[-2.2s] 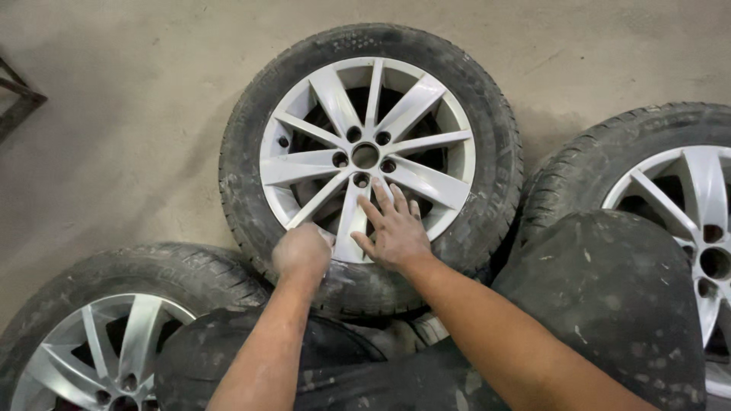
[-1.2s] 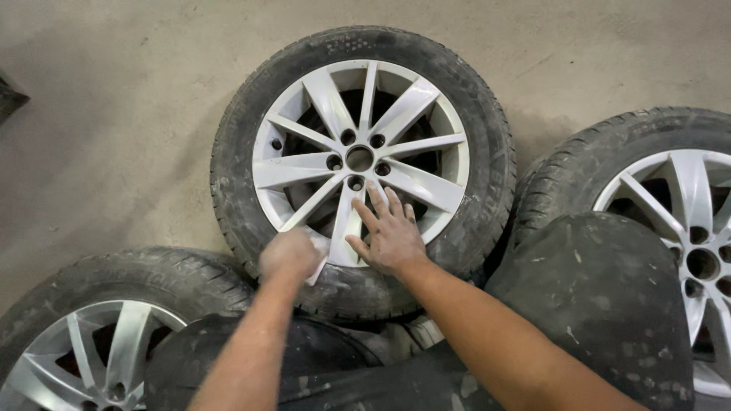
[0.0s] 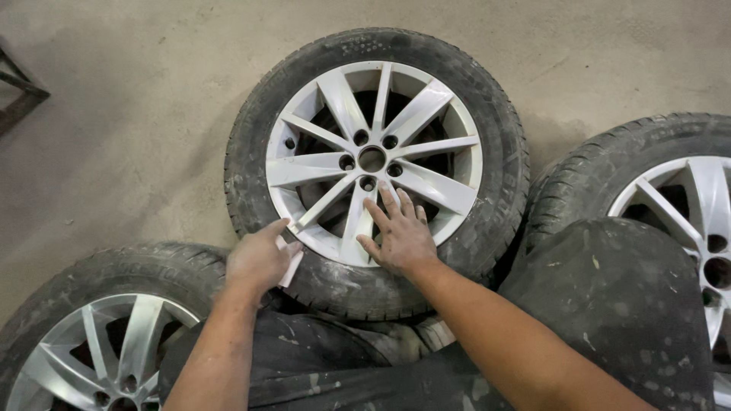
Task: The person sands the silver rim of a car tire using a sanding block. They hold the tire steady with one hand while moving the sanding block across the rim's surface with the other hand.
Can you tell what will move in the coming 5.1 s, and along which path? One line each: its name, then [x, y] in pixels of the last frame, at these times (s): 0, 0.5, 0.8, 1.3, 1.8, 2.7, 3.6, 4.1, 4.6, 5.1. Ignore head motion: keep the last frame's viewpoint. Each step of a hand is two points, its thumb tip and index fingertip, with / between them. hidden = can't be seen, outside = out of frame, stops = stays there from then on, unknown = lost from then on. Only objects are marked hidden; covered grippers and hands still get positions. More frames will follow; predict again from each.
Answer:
folded grey sandpaper with yellow backing: [289, 264] [313, 274] [312, 271] [262, 259] [276, 261] [338, 231] [352, 212] stops
left hand: [298, 246]/[284, 221] [320, 251]/[314, 209] [320, 240]/[314, 203] [270, 227]/[298, 209] [285, 242]/[306, 216] [334, 204]/[324, 188] [348, 184]/[338, 172] [348, 179]/[339, 167] stops
right hand: [359, 238]/[368, 200] [359, 238]/[368, 199] [361, 238]/[369, 198] [360, 241]/[369, 201] [362, 241]/[369, 202] [353, 299]/[384, 240] [429, 279]/[436, 224] [404, 276]/[415, 220] [401, 279]/[421, 218] [406, 290]/[423, 224]

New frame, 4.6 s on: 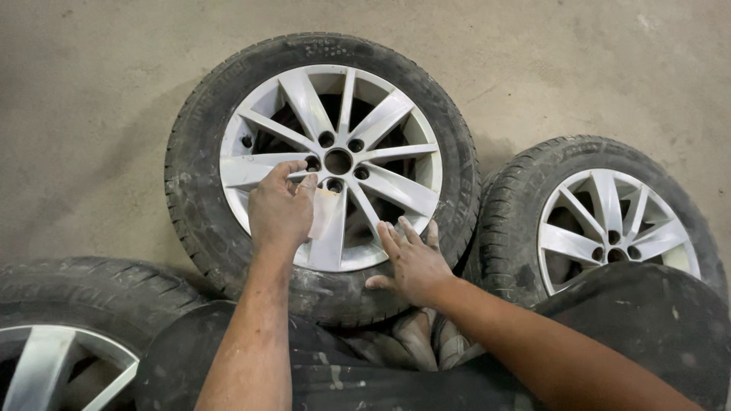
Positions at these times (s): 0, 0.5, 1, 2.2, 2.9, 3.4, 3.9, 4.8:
folded grey sandpaper with yellow backing: [322, 212] [323, 212] [351, 229] [351, 214] [365, 243] [371, 242] [362, 242] [363, 232]
left hand: [315, 177]/[304, 165] [315, 178]/[304, 168] [366, 230]/[347, 220] [363, 217]/[348, 215] [369, 246]/[359, 238] [369, 233]/[365, 229] [367, 245]/[358, 244] [360, 226]/[355, 226]
right hand: [367, 285]/[384, 223] [372, 295]/[386, 228] [427, 236]/[425, 182] [414, 251]/[398, 180] [411, 254]/[398, 181] [407, 256]/[392, 185] [406, 254]/[392, 183] [400, 254]/[391, 188]

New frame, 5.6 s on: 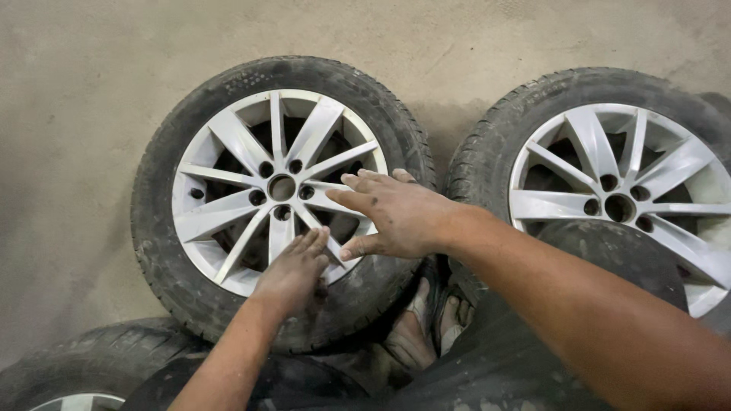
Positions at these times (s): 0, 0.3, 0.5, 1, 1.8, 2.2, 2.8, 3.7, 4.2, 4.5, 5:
folded grey sandpaper with yellow backing: [320, 288] [336, 283] [347, 280] [381, 269] [341, 231] [352, 241] [354, 216] [435, 88] [454, 66] [447, 69] [443, 91]
left hand: [316, 276]/[330, 256] [334, 289]/[341, 276] [354, 297]/[349, 272] [397, 252]/[380, 244] [345, 224]/[325, 213] [357, 234]/[341, 226] [358, 217]/[344, 211] [386, 177]/[369, 175] [426, 187]/[377, 158] [417, 205]/[382, 169] [409, 218]/[378, 182]
right hand: [344, 259]/[332, 189] [343, 254]/[329, 186] [351, 222]/[340, 153] [371, 200]/[359, 129] [366, 221]/[352, 142] [364, 228]/[347, 149] [384, 180]/[377, 107] [432, 85]/[428, 97] [453, 73]/[457, 103] [444, 77]/[446, 106] [441, 96]/[444, 96]

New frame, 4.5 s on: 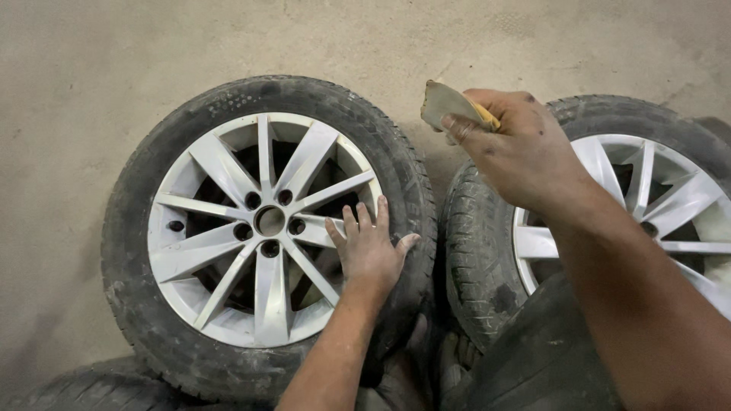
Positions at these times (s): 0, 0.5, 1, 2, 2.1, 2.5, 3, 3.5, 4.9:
folded grey sandpaper with yellow backing: [453, 108] [447, 125] [388, 194] [388, 208] [391, 219] [449, 169] [456, 181] [439, 203] hidden
left hand: [415, 236]/[378, 196] [406, 251]/[374, 209] [289, 268]/[246, 245] [290, 266]/[250, 245] [288, 264]/[248, 242] [326, 263]/[278, 235] [308, 181]/[251, 166] [285, 168]/[235, 151] [331, 302]/[294, 283]
right hand: [451, 117]/[452, 147] [445, 131]/[448, 130] [392, 192]/[387, 181] [384, 210]/[385, 190] [389, 220]/[399, 210] [460, 173]/[452, 152] [476, 193]/[463, 176] [464, 216]/[439, 202] [470, 175]/[466, 172]

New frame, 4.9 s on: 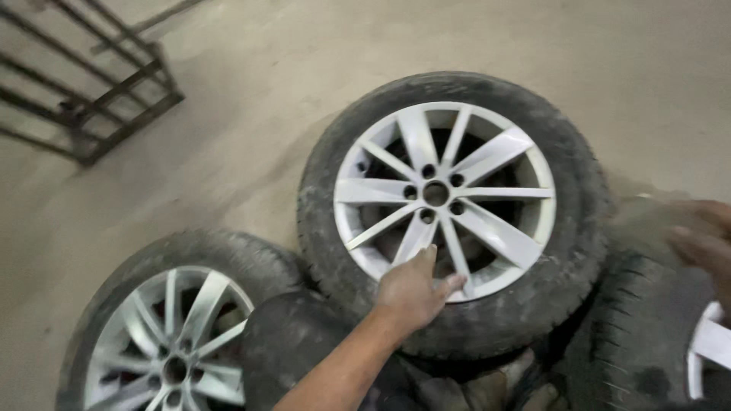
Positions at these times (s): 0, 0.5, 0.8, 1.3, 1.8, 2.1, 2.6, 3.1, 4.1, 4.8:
folded grey sandpaper with yellow backing: hidden hidden [524, 261] [497, 301] [471, 278] [431, 275] [195, 398] [262, 369] [252, 373] [259, 371]
left hand: [458, 284]/[425, 254] [257, 376]/[231, 363] [285, 410]/[243, 394] [294, 355]/[244, 343] [292, 350]/[242, 341] [258, 376]/[255, 350] [207, 390]/[195, 386] [267, 394]/[264, 368] stops
right hand: [662, 237]/[654, 234] [551, 250]/[559, 243] [515, 264]/[522, 260] [494, 295]/[501, 288] [467, 270]/[472, 267] [433, 284]/[437, 274] [345, 278]/[342, 277] [409, 240]/[403, 236] [415, 242]/[408, 237] [251, 388]/[234, 362]

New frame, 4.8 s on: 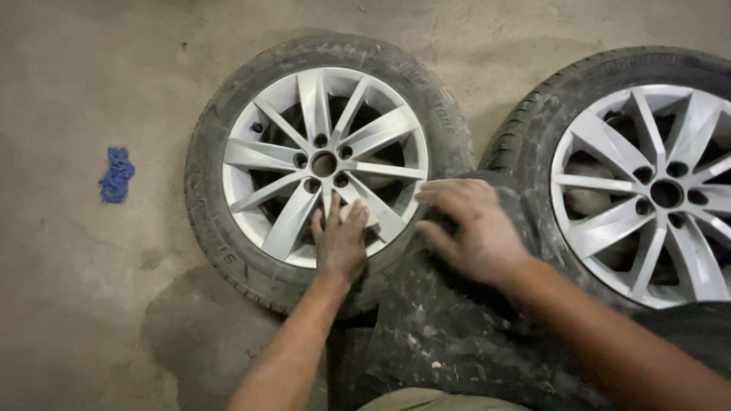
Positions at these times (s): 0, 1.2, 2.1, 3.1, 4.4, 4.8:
folded grey sandpaper with yellow backing: [359, 216] [304, 255] [323, 212] hidden [397, 210] [395, 211]
left hand: [354, 236]/[364, 212] [301, 276]/[300, 240] [323, 220]/[320, 198] [394, 198]/[387, 159] [356, 209]/[329, 175] [353, 207]/[328, 173]
right hand: [426, 229]/[424, 199] [510, 337]/[507, 341] [503, 377]/[498, 361] [458, 155]/[477, 136] [388, 242]/[388, 210] [377, 252]/[383, 207]

